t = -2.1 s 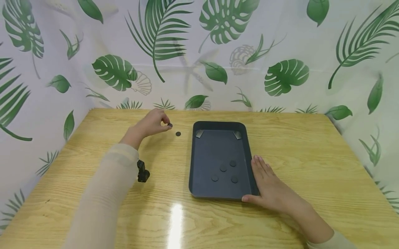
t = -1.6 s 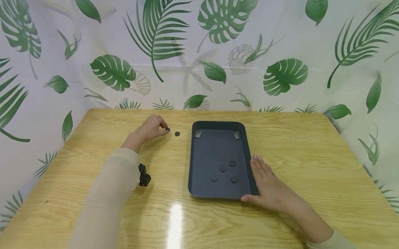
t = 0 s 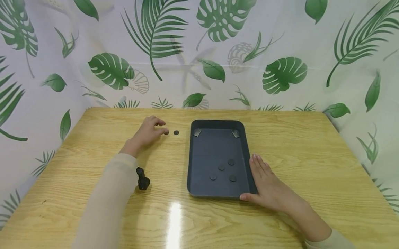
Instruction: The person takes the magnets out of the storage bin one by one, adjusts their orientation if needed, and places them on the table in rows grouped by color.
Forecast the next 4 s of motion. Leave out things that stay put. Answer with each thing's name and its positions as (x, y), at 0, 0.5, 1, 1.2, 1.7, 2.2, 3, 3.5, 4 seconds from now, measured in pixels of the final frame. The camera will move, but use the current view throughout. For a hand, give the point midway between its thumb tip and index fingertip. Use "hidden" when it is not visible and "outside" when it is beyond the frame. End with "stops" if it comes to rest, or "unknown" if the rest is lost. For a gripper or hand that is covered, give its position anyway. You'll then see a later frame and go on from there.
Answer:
left hand: (176, 127) (184, 129) (195, 133) (198, 136) (206, 150) (215, 164) (220, 173) stops

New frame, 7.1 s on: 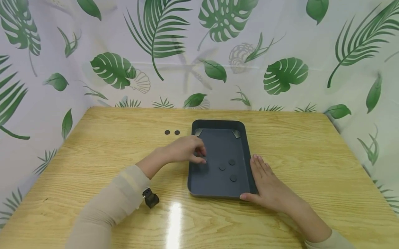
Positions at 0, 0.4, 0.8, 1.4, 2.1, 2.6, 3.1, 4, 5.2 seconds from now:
round black magnet: (205, 159) (197, 151) (189, 143) (175, 134) (161, 130) (156, 128) (155, 130) (156, 131) hidden
left hand: (210, 157) (203, 150) (195, 143) (183, 135) (171, 131) (166, 129) (165, 131) (166, 131) (169, 127)

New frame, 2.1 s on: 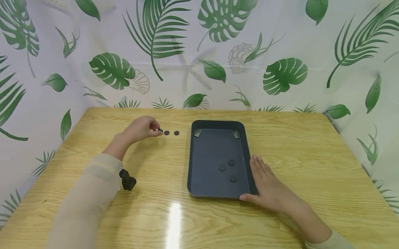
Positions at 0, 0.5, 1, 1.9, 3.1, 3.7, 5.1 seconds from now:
left hand: (170, 132) (166, 130) (165, 131) (166, 131) (168, 128) (174, 131) (202, 142)

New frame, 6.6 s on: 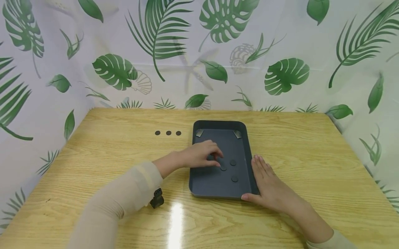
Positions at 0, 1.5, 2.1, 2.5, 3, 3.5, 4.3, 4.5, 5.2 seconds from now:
round black magnet: (223, 168) (222, 176) (222, 178) (223, 179) (222, 175) (215, 164) (195, 155) (190, 151) (181, 143)
left hand: (225, 159) (226, 172) (227, 174) (227, 175) (226, 171) (219, 161) (202, 154) (197, 150) (188, 142)

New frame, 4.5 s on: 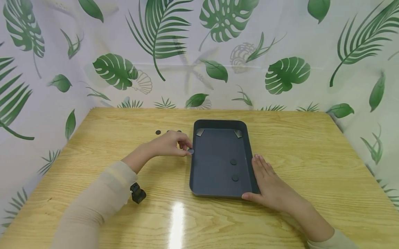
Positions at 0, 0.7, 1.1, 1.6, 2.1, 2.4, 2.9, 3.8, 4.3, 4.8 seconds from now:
round black magnet: (190, 151) (181, 143) (177, 140) stops
left hand: (197, 150) (189, 142) (186, 139) (186, 140) (187, 140) (186, 140) (188, 137) (203, 138) (216, 145) (227, 155)

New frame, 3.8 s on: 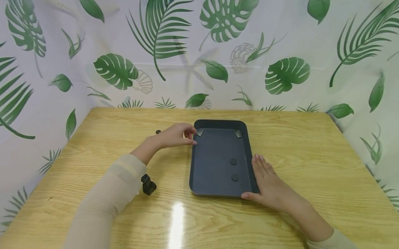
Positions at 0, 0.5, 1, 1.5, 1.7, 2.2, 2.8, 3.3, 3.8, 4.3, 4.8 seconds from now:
round black magnet: (234, 178) (234, 178) (234, 178) (234, 178) (234, 178) (234, 178) (231, 185) (229, 184) (224, 181) (219, 174) (210, 166)
left hand: (203, 138) (216, 145) (227, 155) (236, 166) (239, 169) (238, 174) (236, 180) (233, 179) (229, 177) (224, 170) (216, 163)

